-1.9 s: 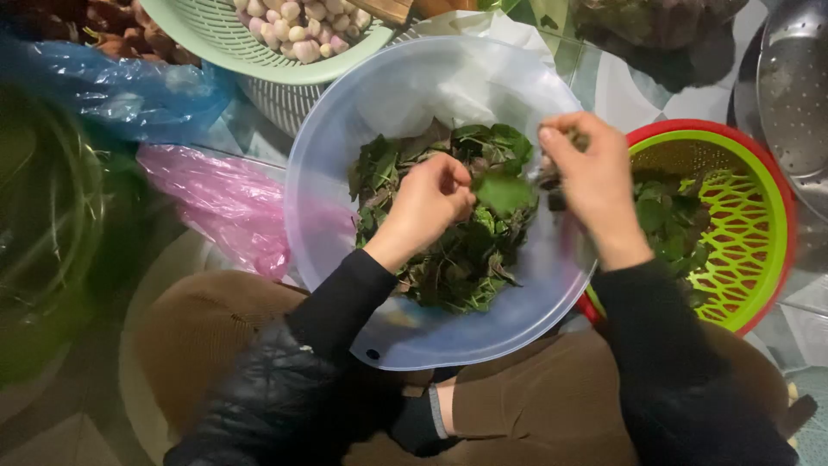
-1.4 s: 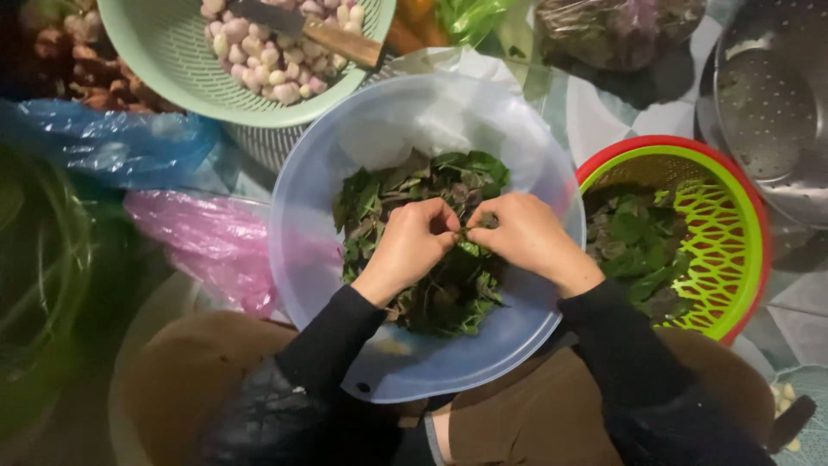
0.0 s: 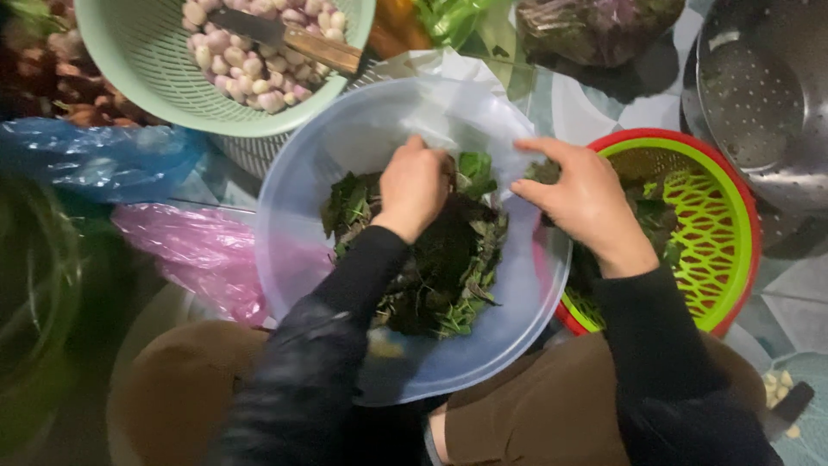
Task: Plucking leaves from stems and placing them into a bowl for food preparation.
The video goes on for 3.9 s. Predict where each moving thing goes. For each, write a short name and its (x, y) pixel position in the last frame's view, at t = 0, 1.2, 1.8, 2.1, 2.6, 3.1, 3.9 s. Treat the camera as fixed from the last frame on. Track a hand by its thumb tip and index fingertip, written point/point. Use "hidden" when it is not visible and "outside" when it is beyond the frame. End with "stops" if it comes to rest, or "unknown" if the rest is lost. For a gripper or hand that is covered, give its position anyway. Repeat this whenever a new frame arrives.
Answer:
pile of leafy herb stems: (424, 252) (426, 249) (420, 234) (417, 230) (423, 238) stops
small crumpled pink plastic bag: hidden hidden hidden (436, 240) (428, 216) stops
bunch of plucked green leaves: (543, 175) (628, 246) hidden hidden hidden hidden hidden
left hand: (442, 176)/(445, 173) (399, 259)/(381, 205) (391, 230)/(389, 208) (394, 217)/(391, 199) (349, 198)/(342, 191) (442, 250)/(439, 242) (437, 253)/(439, 249)
right hand: (521, 190)/(517, 146) (631, 212)/(669, 160) (429, 249)/(464, 181) (452, 242)/(451, 213) (499, 268)/(475, 226) (513, 241)/(513, 195) (496, 220)/(480, 205)

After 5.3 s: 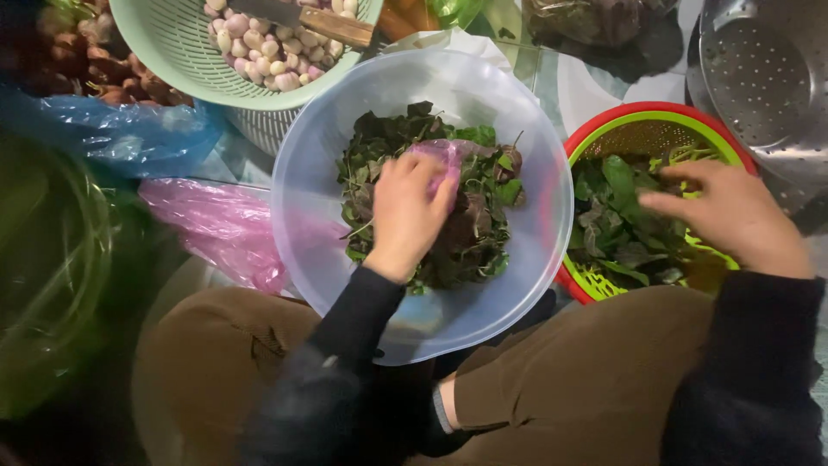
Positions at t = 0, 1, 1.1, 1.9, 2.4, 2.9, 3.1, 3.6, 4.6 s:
bunch of dark green and purple leaves: hidden (605, 138) (606, 139) (603, 158) (582, 175) (544, 186) (549, 187) (578, 160) (561, 188)
left hand: (452, 176)/(445, 177) (518, 153)/(510, 149) (517, 148)/(512, 146) (498, 157)/(495, 141) (512, 179)/(510, 175) (477, 171)/(477, 166) (448, 188)/(423, 162) (514, 208)/(506, 201) (472, 259)/(448, 255)
right hand: (638, 200)/(663, 173) (623, 112)/(635, 118) (621, 116)/(638, 122) (618, 126)/(609, 131) (568, 144)/(556, 136) (527, 175)/(525, 177) (524, 176)/(520, 180) (571, 148)/(568, 150) (546, 165)/(549, 170)

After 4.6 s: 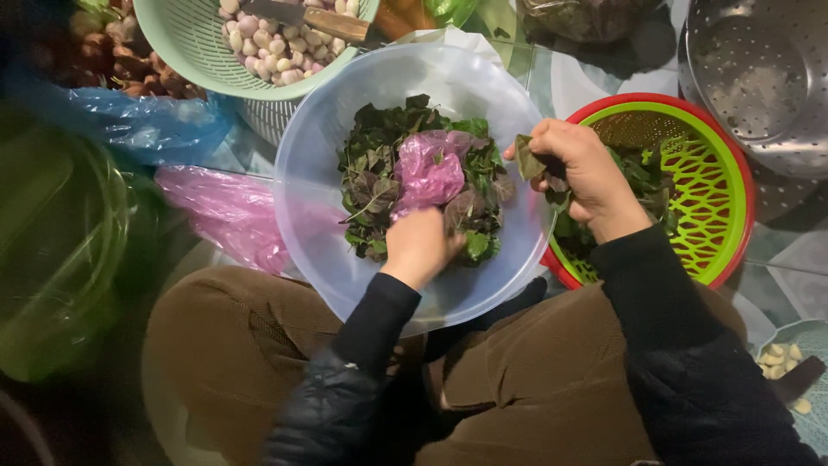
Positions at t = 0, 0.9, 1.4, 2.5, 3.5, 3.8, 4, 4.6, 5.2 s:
bunch of dark green and purple leaves: (541, 166) (616, 207) hidden hidden hidden hidden hidden hidden hidden
handful of plucked herb leaves: hidden (465, 227) (530, 152) (475, 197) (507, 202) (491, 215) (476, 223) (535, 173) (603, 207)
left hand: (462, 241)/(440, 239) (448, 229)/(450, 231) (439, 238)/(431, 198) (467, 222)/(466, 219) (431, 209)/(429, 201) (436, 212)/(434, 205) (451, 204)/(448, 196) (453, 226)/(451, 223) (416, 229)/(417, 222)
right hand: (524, 142)/(528, 147) (459, 221)/(455, 213) (528, 126)/(520, 127) (464, 190)/(469, 197) (479, 177)/(472, 179) (458, 199)/(457, 203) (450, 218)/(450, 213) (523, 142)/(522, 151) (426, 237)/(425, 230)

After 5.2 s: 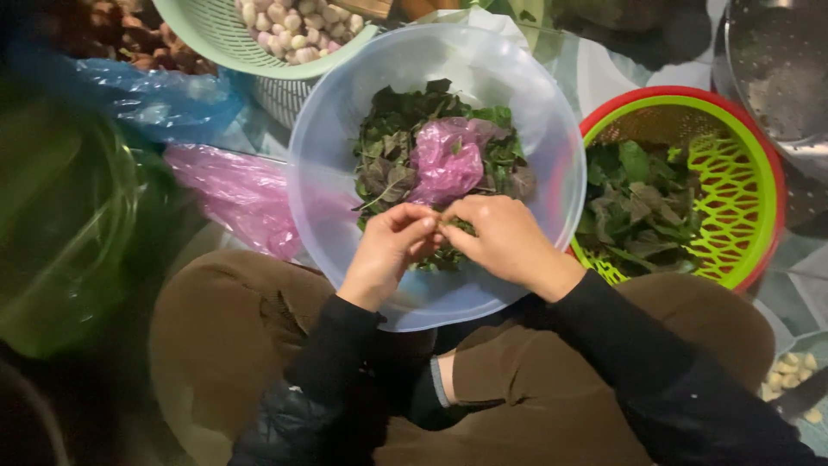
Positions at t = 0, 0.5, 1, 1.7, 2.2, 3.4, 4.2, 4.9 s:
handful of plucked purplish leaves: (453, 228) (516, 171) (522, 172) (501, 178) (495, 182) (461, 224) (465, 204) (488, 220)
left hand: (434, 221)/(435, 214) (380, 229)/(373, 212) (398, 214)/(401, 214) (405, 221)/(408, 225) (384, 189)/(355, 169) (424, 211)/(422, 215) (435, 220)/(430, 223) (410, 212)/(414, 196)
right hand: (446, 230)/(444, 223) (530, 143)/(516, 140) (516, 142)/(505, 140) (474, 183)/(470, 178) (472, 189)/(466, 183) (436, 240)/(436, 236) (436, 217)/(437, 210) (461, 239)/(461, 243)

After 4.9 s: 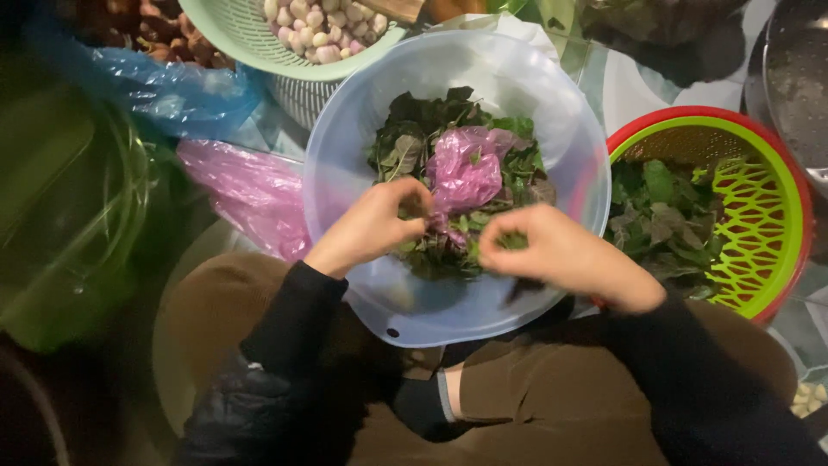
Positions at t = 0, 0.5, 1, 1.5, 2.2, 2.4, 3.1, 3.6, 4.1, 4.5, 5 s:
handful of plucked purplish leaves: (510, 241) (661, 189) (644, 234) hidden hidden hidden hidden hidden hidden hidden hidden
bunch of broad green and purple leaves: hidden hidden hidden hidden (499, 197) (493, 198) (508, 233) (579, 153) (516, 206) (562, 206) (560, 208)
left hand: (427, 225)/(432, 208) (407, 158)/(414, 135) (451, 293)/(488, 247) (448, 224)/(444, 220) (450, 207)/(462, 206) (459, 224)/(465, 224) (399, 163)/(397, 130) (483, 146)/(477, 140) (486, 224)/(481, 220) (398, 213)/(393, 185) (470, 265)/(479, 258)
right hand: (482, 260)/(481, 263) (666, 193)/(690, 173) (640, 180)/(638, 170) (480, 204)/(508, 194) (532, 186)/(542, 186) (522, 187)/(523, 169) (482, 243)/(470, 244) (549, 149)/(549, 147) (489, 218)/(487, 216) (542, 208)/(535, 205) (537, 209)/(532, 189)

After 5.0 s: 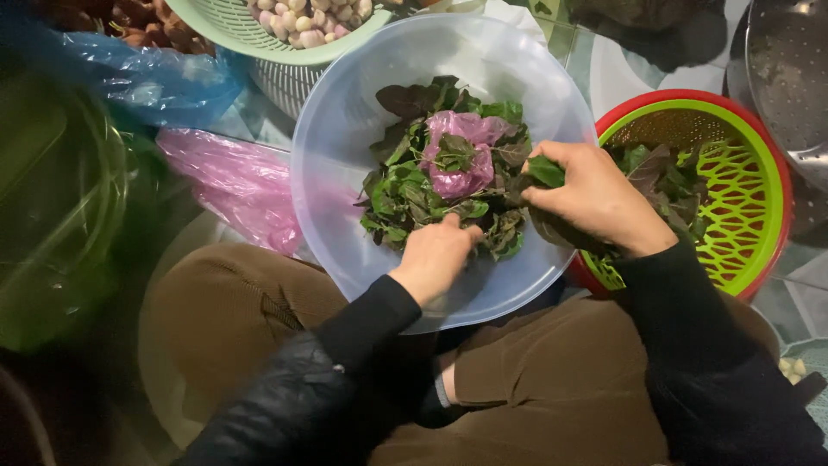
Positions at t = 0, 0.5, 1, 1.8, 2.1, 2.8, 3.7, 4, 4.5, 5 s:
bunch of broad green and purple leaves: (549, 192) (547, 201) (576, 212) (544, 277) (558, 260) (509, 253) (513, 268) (516, 273) (703, 212) (640, 209)
left hand: (460, 252)/(469, 245) (454, 233)/(456, 230) (478, 258)/(482, 232) (447, 269)/(444, 260) (403, 252)/(401, 227) (445, 246)/(452, 234) (488, 268)/(495, 265) (477, 271)/(492, 282) (490, 314)/(488, 265) (427, 216)/(424, 218)
right hand: (526, 193)/(521, 173) (537, 206)/(516, 198) (564, 208)/(568, 201) (499, 281)/(501, 267) (516, 260)/(515, 236) (462, 255)/(465, 224) (496, 248)/(497, 242) (505, 242)/(500, 244) (678, 200)/(700, 172) (616, 226)/(623, 196)

